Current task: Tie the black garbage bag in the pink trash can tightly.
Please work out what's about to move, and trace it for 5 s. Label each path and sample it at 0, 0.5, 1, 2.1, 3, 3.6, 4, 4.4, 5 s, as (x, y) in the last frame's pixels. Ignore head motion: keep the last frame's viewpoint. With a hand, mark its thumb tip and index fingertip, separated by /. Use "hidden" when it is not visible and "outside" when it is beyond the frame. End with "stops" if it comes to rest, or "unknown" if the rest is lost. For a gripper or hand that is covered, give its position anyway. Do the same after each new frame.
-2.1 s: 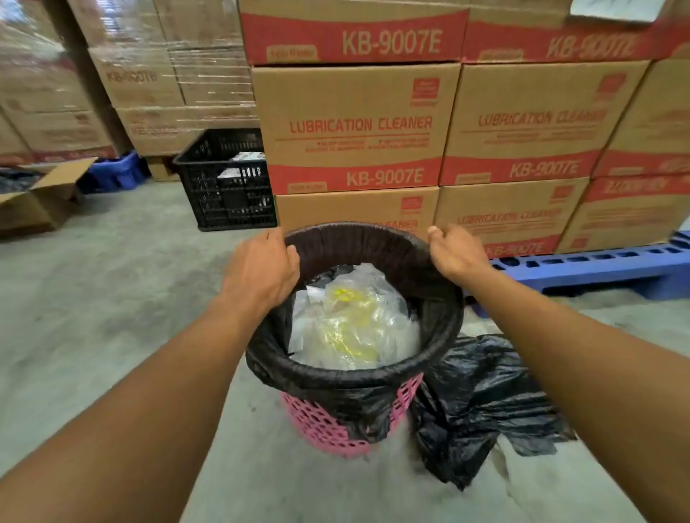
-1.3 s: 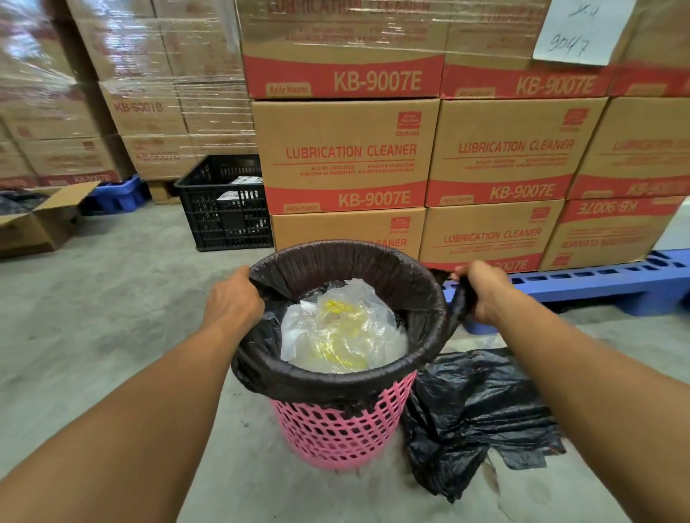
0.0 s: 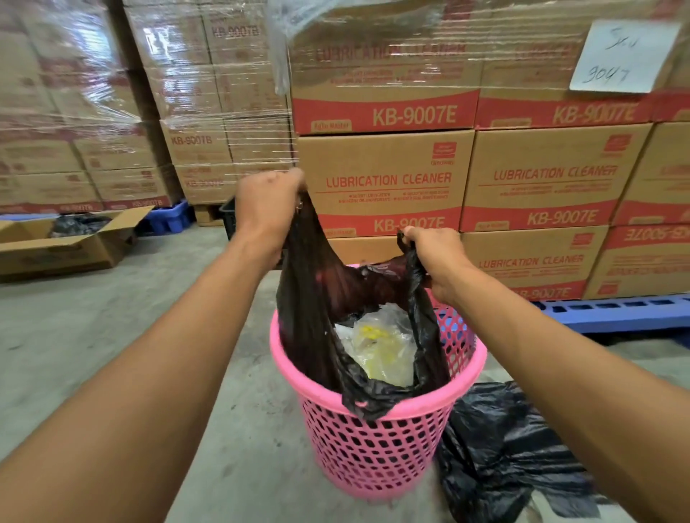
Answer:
filled black garbage bag: (361, 340) (370, 333) (373, 352) (372, 355) (368, 355) (369, 353) (371, 359) stops
left hand: (307, 190)/(306, 200) (328, 193)/(334, 171) (400, 291)/(394, 265) (354, 254)/(346, 275) (346, 276)/(340, 291) (328, 292)/(302, 299) (310, 303)/(301, 296) (315, 296)/(302, 297) (361, 289)/(367, 275)
right hand: (399, 232)/(402, 238) (419, 225)/(419, 211) (369, 235)/(380, 235) (375, 308)/(381, 274) (362, 296)/(369, 281) (398, 289)/(400, 287) (429, 333)/(427, 321) (433, 332)/(428, 324) (418, 286)/(416, 286)

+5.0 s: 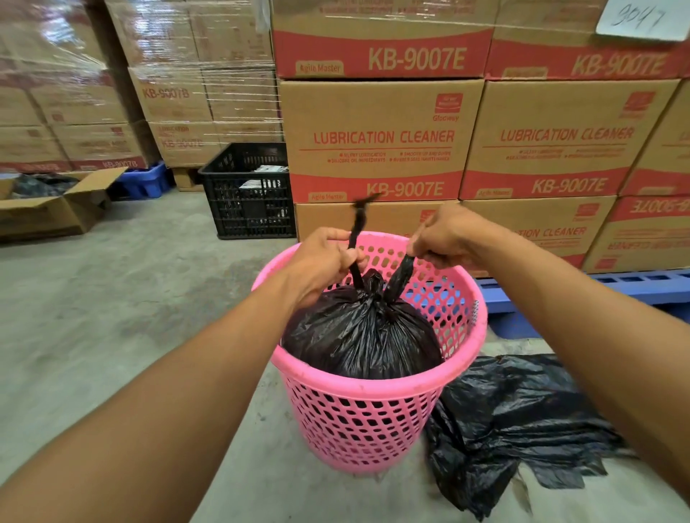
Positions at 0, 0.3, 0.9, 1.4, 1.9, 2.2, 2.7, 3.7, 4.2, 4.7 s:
left hand: (351, 258)/(358, 243) (371, 271)/(379, 269) (377, 286)/(379, 285) (357, 284)/(367, 284) (360, 280)/(366, 286) (354, 273)/(359, 274) (361, 280)/(354, 271) (367, 289)/(369, 280) (368, 285)/(365, 301) (357, 283)/(356, 285)
right hand: (414, 256)/(412, 256) (423, 224)/(416, 215) (399, 285)/(380, 268) (401, 222)/(392, 227) (406, 267)/(403, 267) (376, 302)/(372, 298) (370, 298)/(375, 298) (381, 291)/(382, 290) (385, 292)/(381, 292) (385, 296)/(376, 287)

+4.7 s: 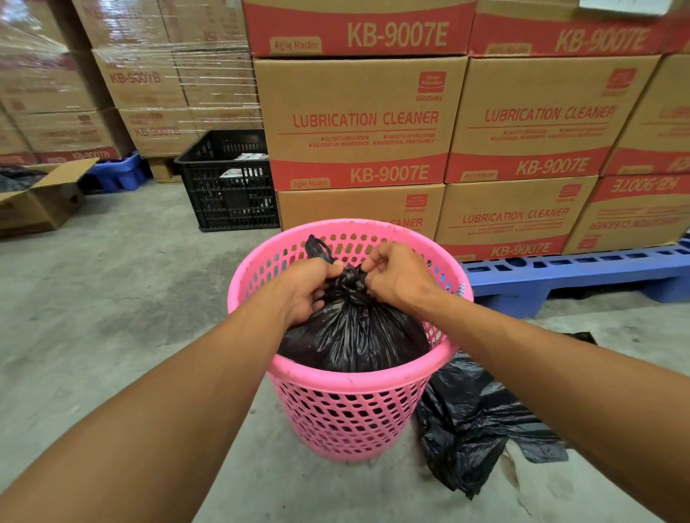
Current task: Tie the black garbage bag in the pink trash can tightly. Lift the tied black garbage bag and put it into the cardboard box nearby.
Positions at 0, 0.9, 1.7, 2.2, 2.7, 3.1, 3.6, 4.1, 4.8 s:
filled black garbage bag: (354, 332) (350, 331) (347, 327) (346, 329) (348, 327) (350, 327) (348, 327) (347, 327) (330, 33)
left hand: (343, 271)/(342, 274) (333, 261)/(325, 270) (335, 195)/(321, 219) (329, 180)/(332, 198) (338, 194)/(346, 197) (311, 190)/(333, 194) (260, 285)/(251, 268) (245, 287)/(247, 267) (190, 132)/(197, 153)
right hand: (372, 283)/(362, 275) (367, 299)/(372, 306) (351, 279)/(363, 281) (347, 294)/(360, 293) (342, 261)/(340, 250) (343, 214)/(351, 234) (362, 179)/(350, 182) (360, 165)/(336, 161) outside

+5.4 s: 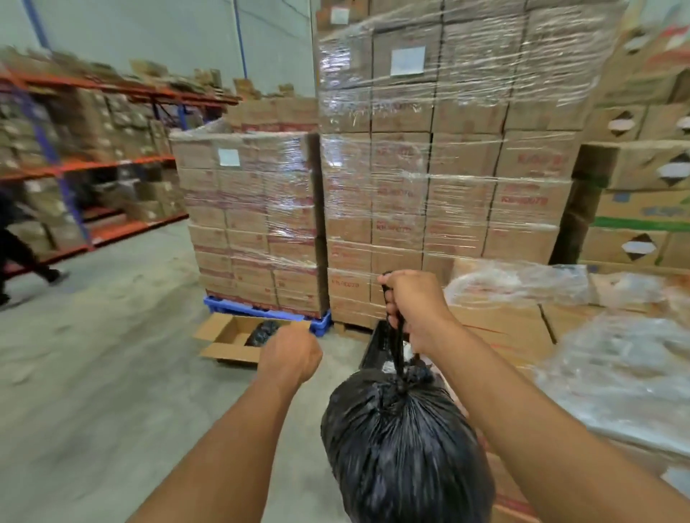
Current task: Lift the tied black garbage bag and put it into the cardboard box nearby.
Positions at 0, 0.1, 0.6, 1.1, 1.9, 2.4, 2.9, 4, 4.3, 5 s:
filled black garbage bag: (406, 448) (356, 436) (194, 349) (191, 270) (187, 240) (215, 260) (226, 296) (218, 274) (218, 274) hidden
left hand: (306, 342)/(300, 349) (270, 328)/(268, 337) (162, 306)/(161, 314) (148, 255)/(148, 263) (178, 243)/(174, 248) (205, 267)/(205, 271) (219, 304)/(220, 306) (209, 242)/(211, 243) (197, 210)/(200, 212) (213, 217)/(218, 218)
right hand: (385, 282)/(375, 278) (352, 270)/(342, 268) (224, 242)/(217, 241) (191, 214)/(185, 213) (205, 222)/(201, 220) (226, 256)/(226, 256) (234, 297)/(236, 297) (230, 243)/(231, 247) (219, 212)/(222, 215) (229, 228)/(241, 230)

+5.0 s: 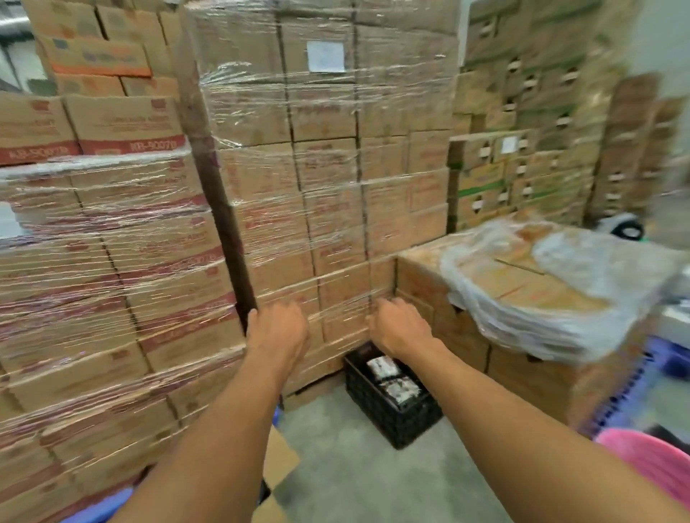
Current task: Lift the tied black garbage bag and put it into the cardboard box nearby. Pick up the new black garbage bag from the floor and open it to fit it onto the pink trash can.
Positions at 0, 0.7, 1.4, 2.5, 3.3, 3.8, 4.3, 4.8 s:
left hand: (300, 319)/(294, 319) outside outside outside outside/(668, 496) outside/(678, 515) (685, 487)/(675, 474) outside
right hand: (374, 316)/(378, 311) outside outside outside outside/(686, 465) outside outside outside

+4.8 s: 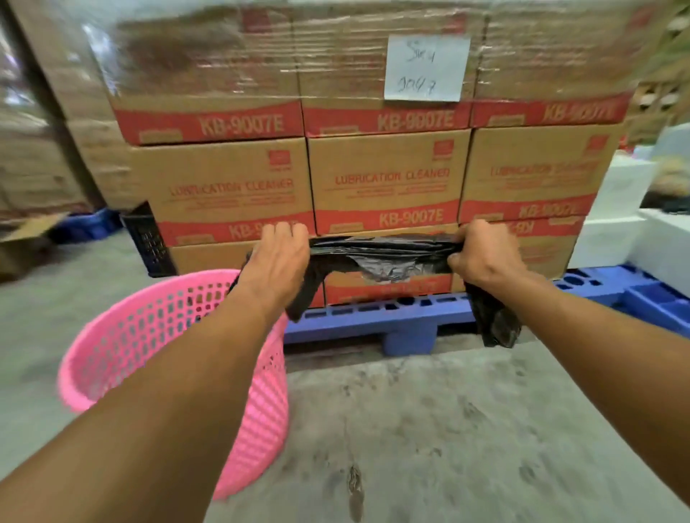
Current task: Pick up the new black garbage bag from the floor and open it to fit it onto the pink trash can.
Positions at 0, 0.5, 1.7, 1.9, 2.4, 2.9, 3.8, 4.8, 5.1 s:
empty black garbage bag: (383, 259) (202, 242) (190, 301) (213, 316) (211, 355) (202, 319) (191, 344) (171, 339) (185, 346)
left hand: (292, 258)/(298, 244) (51, 243)/(63, 212) (40, 277)/(29, 264) (79, 275)/(66, 263) (124, 304)/(127, 307) (136, 296)/(141, 286) (132, 310)/(124, 317) (138, 281)/(142, 293) (151, 296)/(148, 312)
right hand: (456, 258)/(456, 256) (247, 222)/(267, 230) (212, 250)/(201, 236) (204, 293)/(210, 291) (190, 305)/(195, 316) (238, 281)/(235, 279) (234, 296)/(224, 300) (156, 332)/(155, 308) (214, 318)/(202, 321)

